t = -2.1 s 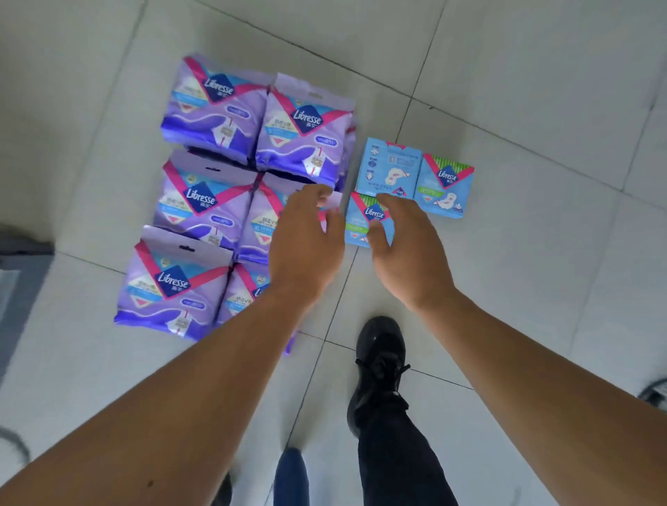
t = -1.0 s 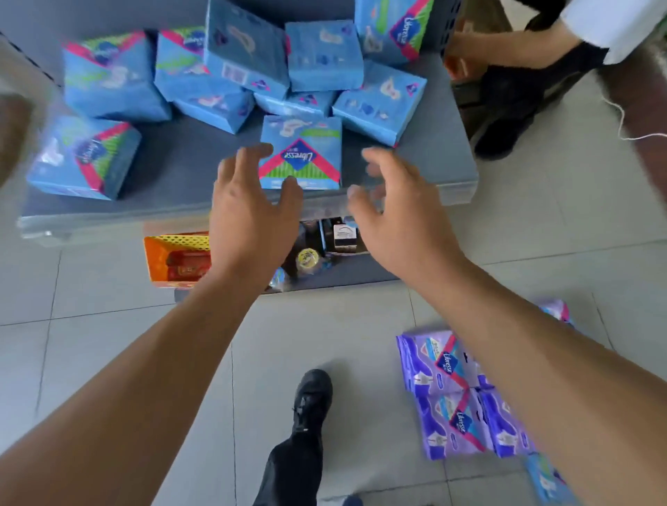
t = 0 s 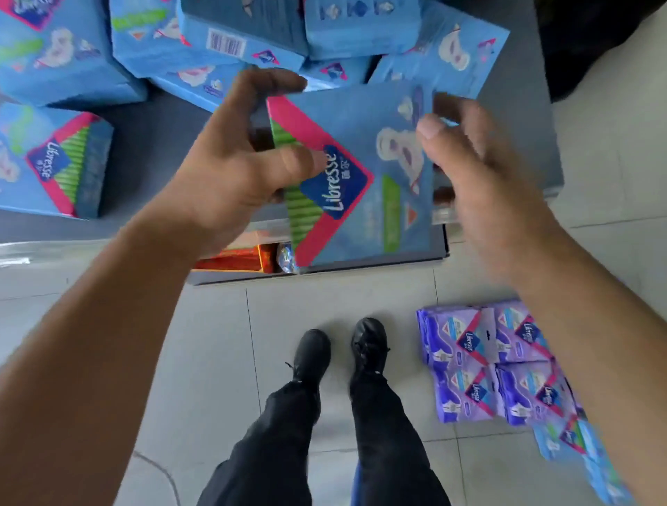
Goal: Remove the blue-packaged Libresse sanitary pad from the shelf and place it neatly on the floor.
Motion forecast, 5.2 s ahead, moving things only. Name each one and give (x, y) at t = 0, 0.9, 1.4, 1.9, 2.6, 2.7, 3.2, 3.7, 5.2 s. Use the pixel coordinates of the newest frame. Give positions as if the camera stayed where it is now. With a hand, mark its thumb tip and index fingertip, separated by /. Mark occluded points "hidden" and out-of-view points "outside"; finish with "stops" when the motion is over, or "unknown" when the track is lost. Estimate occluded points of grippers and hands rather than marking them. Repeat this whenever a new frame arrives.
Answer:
blue Libresse pad pack: (352, 175) outside outside (573, 450) stops
blue Libresse pad pack: (47, 162) (47, 162) (47, 162) (47, 162) (47, 162) (47, 162) (47, 162) (47, 162) (234, 285)
left hand: (324, 161)/(307, 94) outside outside (570, 450)/(574, 438) outside outside (575, 307)/(562, 266) (107, 159)/(99, 124) (221, 264)/(242, 212)
right hand: (416, 117)/(414, 100) outside outside (574, 468)/(571, 461) outside outside (636, 324)/(625, 275) (175, 173)/(182, 139) (280, 292)/(340, 240)

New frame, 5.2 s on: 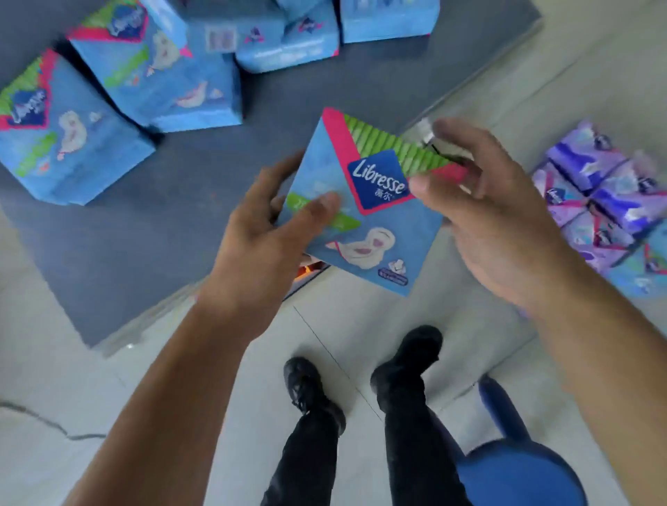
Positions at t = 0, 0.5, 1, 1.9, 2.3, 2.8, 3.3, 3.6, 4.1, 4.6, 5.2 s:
blue Libresse pad pack: (367, 203) outside outside outside outside outside hidden hidden hidden hidden hidden
blue Libresse pad pack: (221, 21) (221, 21) (221, 21) (221, 21) (221, 21) (221, 21) (221, 21) (221, 21) (221, 21) outside (578, 43)
left hand: (341, 200)/(323, 160) outside outside outside outside outside outside outside/(650, 89) (291, 77)/(259, 59) (188, 120)/(155, 98) (486, 57)/(463, 11)
right hand: (412, 180)/(421, 128) outside outside outside outside outside outside outside (302, 58)/outside (226, 6)/outside outside

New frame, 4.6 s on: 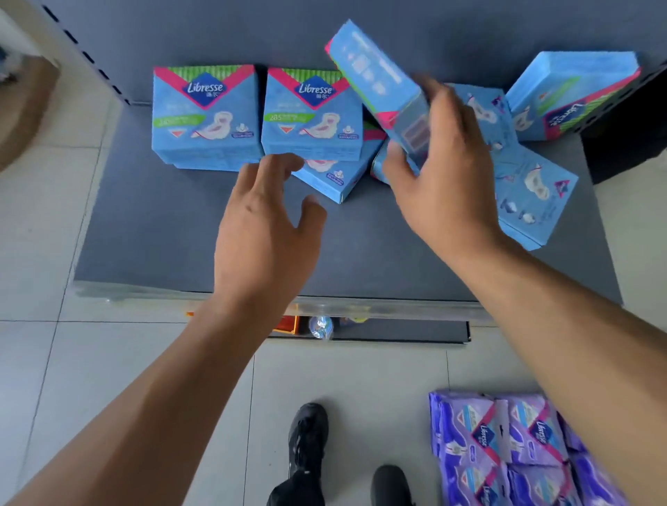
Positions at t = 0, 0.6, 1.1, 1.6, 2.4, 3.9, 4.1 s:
blue Libresse pad pack: (379, 89) (606, 386) outside outside outside outside outside
left hand: (309, 192)/(299, 159) (579, 354)/(579, 299) outside outside outside outside (648, 347)/(615, 280)
right hand: (400, 145)/(414, 87) outside outside outside outside outside outside

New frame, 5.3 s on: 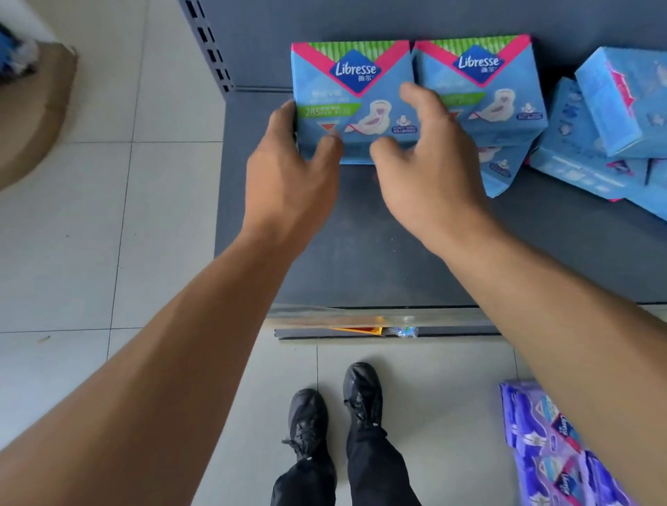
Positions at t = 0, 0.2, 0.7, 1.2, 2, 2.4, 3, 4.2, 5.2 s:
blue Libresse pad pack: (354, 99) (362, 113) outside outside outside outside outside outside outside
left hand: (330, 125)/(318, 107) (311, 130)/(295, 119) (651, 330)/(639, 268) outside outside outside outside outside (449, 137)/(422, 104)
right hand: (376, 133)/(399, 80) (434, 127)/(450, 96) outside outside outside outside outside outside (536, 130)/(547, 98)

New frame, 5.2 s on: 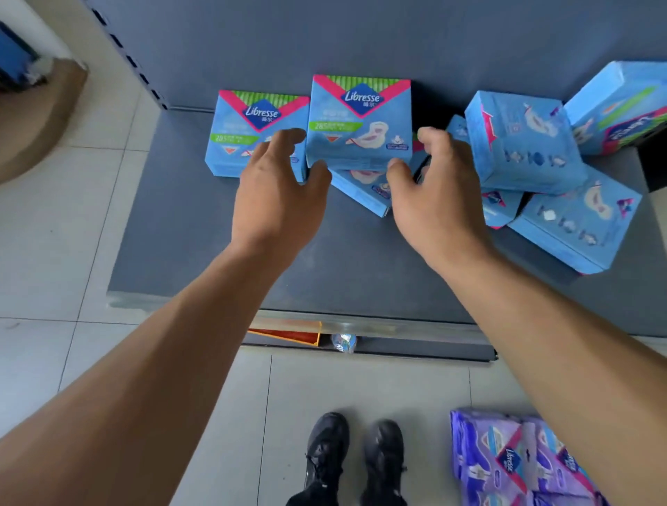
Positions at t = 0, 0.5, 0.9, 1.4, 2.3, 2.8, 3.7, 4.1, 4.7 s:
blue Libresse pad pack: (361, 121) (385, 151) (521, 366) outside outside outside outside stops
left hand: (318, 157)/(302, 128) (334, 157)/(333, 160) (473, 386)/(492, 292) outside outside outside outside outside outside
right hand: (397, 156)/(414, 130) (438, 151)/(448, 154) (570, 441)/(586, 395) outside outside outside outside outside outside

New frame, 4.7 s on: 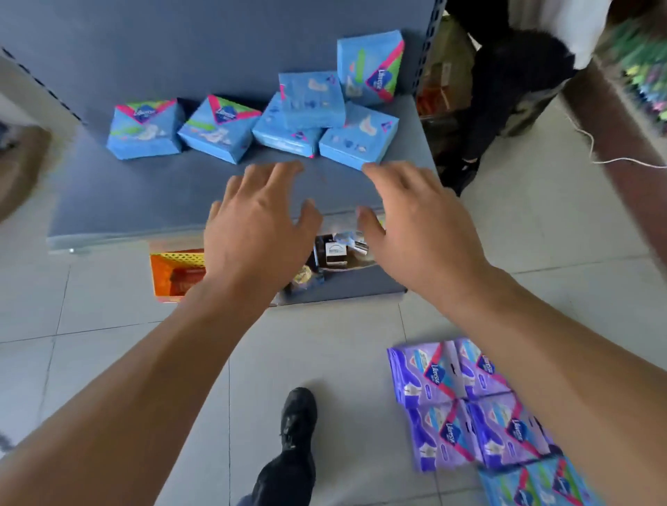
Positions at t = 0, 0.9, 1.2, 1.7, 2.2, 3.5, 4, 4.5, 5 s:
blue Libresse pad pack: (360, 136) (391, 144) (516, 242) outside outside outside outside hidden hidden
left hand: (305, 199)/(296, 160) (349, 181)/(350, 136) (484, 249)/(497, 222) outside outside outside (557, 350)/(551, 318) (305, 184)/(300, 163) (270, 111)/(268, 95)
right hand: (363, 208)/(368, 169) (390, 186)/(397, 122) (533, 245)/(495, 223) outside outside outside (634, 378)/(618, 342) (346, 181)/(354, 154) (333, 87)/(347, 98)

